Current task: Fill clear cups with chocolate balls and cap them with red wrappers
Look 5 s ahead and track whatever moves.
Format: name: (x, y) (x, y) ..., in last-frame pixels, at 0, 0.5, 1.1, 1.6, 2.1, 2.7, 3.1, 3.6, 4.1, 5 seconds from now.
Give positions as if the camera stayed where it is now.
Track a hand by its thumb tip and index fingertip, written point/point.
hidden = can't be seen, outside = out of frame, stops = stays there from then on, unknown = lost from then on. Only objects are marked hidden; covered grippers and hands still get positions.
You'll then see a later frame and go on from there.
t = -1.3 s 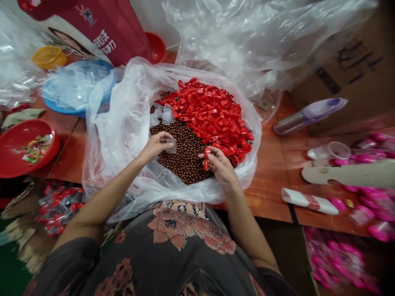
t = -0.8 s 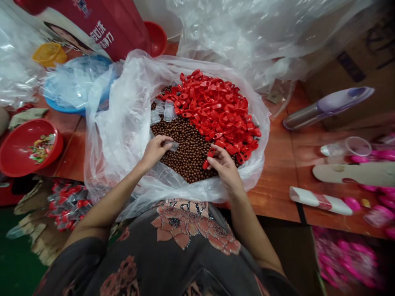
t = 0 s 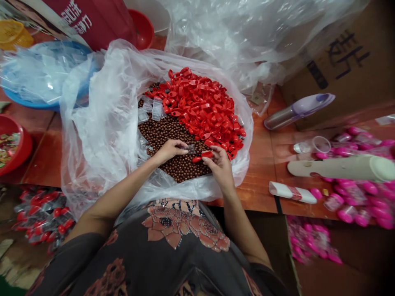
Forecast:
clear plastic cup: (190, 150) (189, 152) (184, 156) (180, 166) (179, 167) (173, 172) hidden hidden hidden hidden
red plastic cap: (207, 154) (201, 143) (189, 152) (182, 155) (180, 156) (174, 163) hidden hidden hidden hidden
clear plastic cup: hidden hidden hidden hidden hidden hidden hidden (142, 107) (150, 114) (174, 143)
left hand: (189, 153)/(188, 149) (188, 156)/(191, 147) (184, 159)/(188, 151) (181, 149)/(186, 155) (176, 145)/(187, 147) (175, 153)/(182, 151) unknown
right hand: (204, 157)/(210, 147) (200, 146)/(198, 136) (191, 158)/(188, 150) (177, 173)/(181, 151) (175, 172)/(178, 151) (167, 182)/(172, 160) (195, 137)/(194, 132) (182, 124)/(179, 122) (178, 122)/(176, 118) (201, 159)/(201, 153)

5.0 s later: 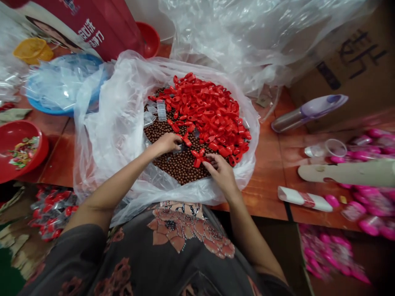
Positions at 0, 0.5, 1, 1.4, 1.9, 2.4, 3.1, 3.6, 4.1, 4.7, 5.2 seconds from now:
clear plastic cup: (178, 146) (194, 150) (190, 156) (190, 159) (189, 165) (188, 165) (184, 168) (184, 168) (174, 165) (180, 167) (180, 168)
red plastic cap: (210, 160) (214, 155) (210, 148) (202, 153) (201, 160) (205, 160) (198, 163) (187, 164) (178, 156) (180, 156) (182, 158)
left hand: (179, 149)/(183, 146) (196, 150)/(198, 145) (193, 164)/(196, 153) (192, 163)/(195, 153) (194, 167)/(198, 159) (195, 165)/(194, 159) (189, 168)/(186, 162) (184, 167)/(186, 151) (174, 163)/(174, 151) (183, 167)/(184, 148) (175, 154)/(185, 147)
right hand: (205, 162)/(205, 156) (213, 157)/(215, 152) (205, 153)/(209, 142) (200, 156)/(200, 149) (199, 161)/(200, 154) (204, 163)/(206, 156) (196, 168)/(196, 160) (195, 186)/(185, 158) (186, 163)/(183, 164) (184, 172)/(182, 157) (179, 172)/(184, 151)

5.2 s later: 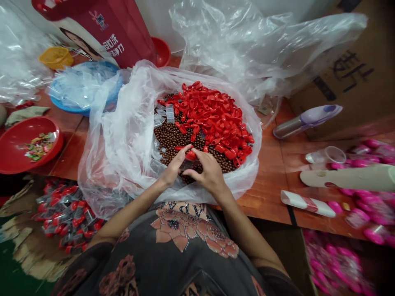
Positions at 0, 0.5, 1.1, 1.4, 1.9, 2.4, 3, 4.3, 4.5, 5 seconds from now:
clear plastic cup: (188, 164) (185, 168) (177, 169) (162, 159) (120, 148) (83, 138) stops
red plastic cap: (191, 155) (188, 158) (178, 160) (162, 151) (121, 141) (83, 132) stops
clear plastic cup: hidden hidden hidden hidden hidden (160, 112) (168, 149) (197, 147) (195, 151) (195, 155)
red plastic cap: hidden hidden hidden (184, 147) (184, 147) (184, 147) (183, 148) (208, 144) (201, 146) (201, 150)
left hand: (184, 150)/(193, 146) (187, 153)/(192, 158) (178, 151)/(184, 155) (155, 140)/(160, 139) (92, 112)/(96, 117) (170, 126)/(166, 122) (169, 148)/(172, 145) (196, 151)/(197, 143) (196, 156)/(198, 148) (194, 159)/(197, 151)
right hand: (187, 168)/(192, 149) (181, 172)/(185, 153) (173, 173)/(176, 155) (168, 175)/(171, 149) (187, 163)/(184, 156) (192, 165)/(188, 160) (190, 149)/(187, 149) (209, 150)/(207, 140) (204, 151)/(199, 141) (205, 155)/(200, 145)

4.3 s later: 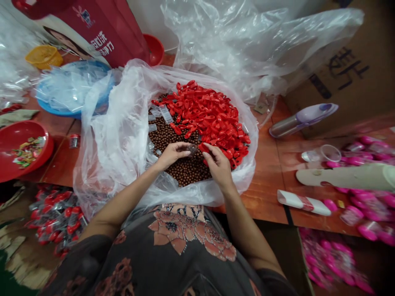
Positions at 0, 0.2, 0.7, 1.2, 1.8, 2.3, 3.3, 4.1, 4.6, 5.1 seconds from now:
clear plastic cup: (192, 150) (190, 154) (190, 159) (191, 160) (183, 167) (183, 168) hidden hidden hidden hidden
red plastic cap: (203, 148) (195, 150) (195, 154) (194, 156) (187, 157) (184, 157) hidden hidden hidden hidden
clear plastic cup: hidden hidden hidden hidden hidden hidden hidden (166, 140) (182, 148) (190, 147)
red plastic cap: hidden hidden hidden hidden hidden hidden hidden (193, 153) (194, 155) (207, 154)
left hand: (191, 154)/(193, 146) (191, 159)/(193, 151) (189, 163)/(192, 154) (191, 163)/(194, 154) (186, 150)/(197, 153) (183, 147)/(191, 154) (84, 121)/(88, 124) (170, 136)/(165, 135) (187, 145)/(180, 144) (190, 152)/(191, 146)
right hand: (204, 153)/(202, 143) (199, 154)/(194, 144) (200, 159)/(195, 148) (194, 166)/(193, 151) (200, 156)/(200, 149) (179, 174)/(184, 149) (178, 136)/(173, 127) (199, 158)/(197, 150) (197, 164)/(195, 157) (206, 156)/(206, 150)

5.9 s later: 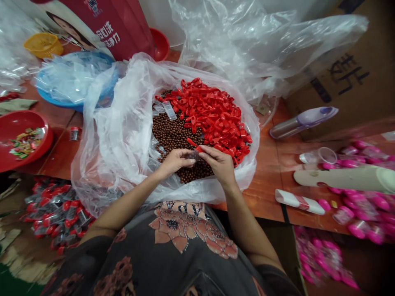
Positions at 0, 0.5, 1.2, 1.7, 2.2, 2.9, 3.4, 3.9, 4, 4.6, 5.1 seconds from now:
clear plastic cup: (193, 155) (191, 156) (186, 151) (191, 154) (190, 153) (185, 165) (167, 154) hidden hidden hidden hidden
red plastic cap: (199, 150) (196, 151) (188, 141) (193, 148) (193, 145) (187, 156) (168, 146) hidden hidden hidden hidden
left hand: (196, 162)/(198, 156) (198, 161)/(199, 155) (185, 150)/(188, 145) (191, 156)/(193, 151) (191, 154)/(192, 148) (185, 150)/(190, 152) (163, 139)/(167, 137) (85, 115)/(86, 111) (96, 107)/(98, 103) (155, 115)/(162, 108) (156, 120)/(159, 113)
right hand: (201, 153)/(198, 146) (200, 155)/(196, 148) (194, 156)/(191, 154) (202, 143)/(203, 142) (191, 162)/(199, 138) (183, 169)/(187, 148) (177, 170)/(179, 146) (202, 167)/(203, 159) (202, 166)/(202, 160) (207, 167)/(202, 161) (209, 164)/(204, 156)

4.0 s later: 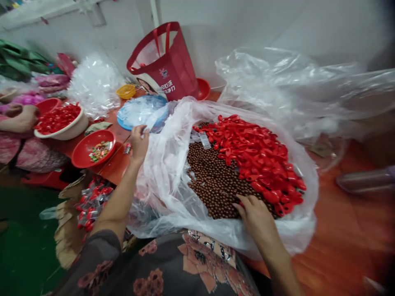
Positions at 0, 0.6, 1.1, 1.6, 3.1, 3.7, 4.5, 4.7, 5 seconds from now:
clear plastic cup: hidden hidden hidden (198, 138) (230, 177) (229, 180) (229, 186) (230, 187) (230, 189)
red plastic cap: hidden (241, 201) (242, 199) (258, 201) (247, 205) (255, 185) (237, 181) stops
left hand: (152, 132)/(153, 129) (192, 141)/(199, 136) (192, 145)/(195, 140) (202, 146)/(204, 140) (229, 181)/(228, 175) (228, 185)/(226, 178) (229, 193)/(231, 183) stops
right hand: (235, 202)/(235, 194) (241, 204)/(236, 196) (244, 202)/(239, 191) (260, 199)/(259, 190) (251, 210)/(245, 200) (250, 189)/(251, 178) (243, 185)/(235, 176) stops

